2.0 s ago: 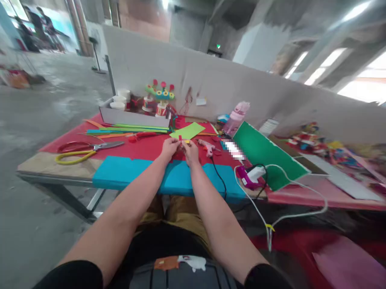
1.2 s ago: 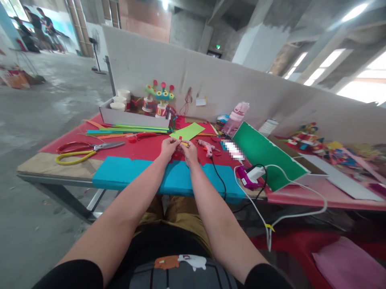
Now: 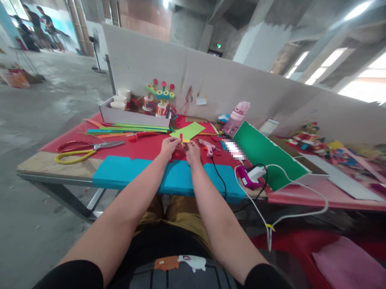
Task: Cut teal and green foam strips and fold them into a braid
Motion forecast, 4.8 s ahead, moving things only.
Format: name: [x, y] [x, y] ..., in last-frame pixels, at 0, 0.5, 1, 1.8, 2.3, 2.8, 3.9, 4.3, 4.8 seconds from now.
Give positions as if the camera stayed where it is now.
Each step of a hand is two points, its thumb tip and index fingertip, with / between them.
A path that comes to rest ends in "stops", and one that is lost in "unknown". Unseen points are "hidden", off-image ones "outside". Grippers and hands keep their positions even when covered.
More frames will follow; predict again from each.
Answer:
small yellow and red foam piece: [182, 140] [181, 139] [183, 140] [179, 128] stops
left hand: [183, 138]/[180, 141] [182, 140]/[181, 141] [182, 137]/[182, 143] [179, 130]/[177, 131] [177, 130]/[176, 132] [178, 130]/[176, 132] [179, 131]/[176, 134] [177, 130]/[176, 132] [178, 129]/[177, 131]
right hand: [187, 140]/[187, 141] [182, 140]/[184, 141] [183, 140]/[184, 140] [179, 129]/[180, 130] stops

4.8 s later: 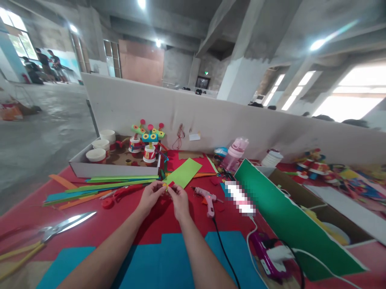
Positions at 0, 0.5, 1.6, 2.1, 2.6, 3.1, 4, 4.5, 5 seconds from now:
right hand: [169, 187]/[169, 187] [169, 187]/[170, 188] [168, 188]/[168, 188] [168, 187]/[166, 188] [169, 187]/[167, 187] [172, 185]/[168, 188] [167, 189]/[168, 186] [202, 192]/[201, 189] [208, 201]/[210, 203]

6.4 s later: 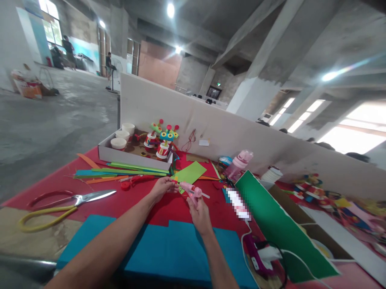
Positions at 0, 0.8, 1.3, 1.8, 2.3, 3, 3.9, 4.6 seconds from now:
pink hot glue gun: [194, 192] [189, 192] [189, 192] [190, 191] [190, 192] hidden [208, 200] [209, 201]

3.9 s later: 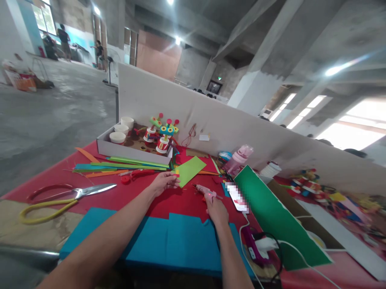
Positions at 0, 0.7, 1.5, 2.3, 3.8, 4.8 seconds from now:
right hand: [208, 195]/[210, 201] [180, 177]/[181, 171] [184, 177]/[182, 175] [183, 178]/[181, 177] [184, 178]/[185, 177] [182, 179]/[181, 177]

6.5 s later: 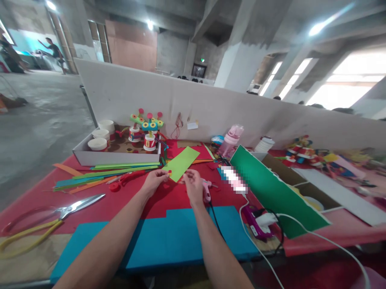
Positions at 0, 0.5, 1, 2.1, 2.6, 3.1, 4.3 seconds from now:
pink hot glue gun: [206, 186] [204, 184] [198, 178] [182, 178] [181, 179] hidden [182, 178]
right hand: [186, 174]/[188, 171] [205, 193]/[208, 193] [196, 183]/[193, 185] [177, 186]/[177, 184] [176, 187]/[176, 184] unknown

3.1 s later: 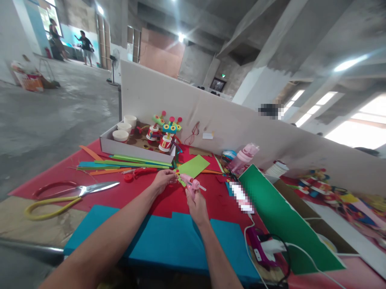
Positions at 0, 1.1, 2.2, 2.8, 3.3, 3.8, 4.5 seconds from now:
small yellow and red foam piece: [177, 173] [178, 173] [178, 170] [181, 172] [183, 173] [184, 175] [187, 176]
pink hot glue gun: hidden [193, 183] [214, 192] stops
left hand: [179, 175]/[176, 175] [180, 175]/[177, 175] [179, 173]/[177, 173] [183, 175]/[181, 175] [184, 176]/[182, 176] [184, 175]/[182, 173] [183, 179]/[187, 177]

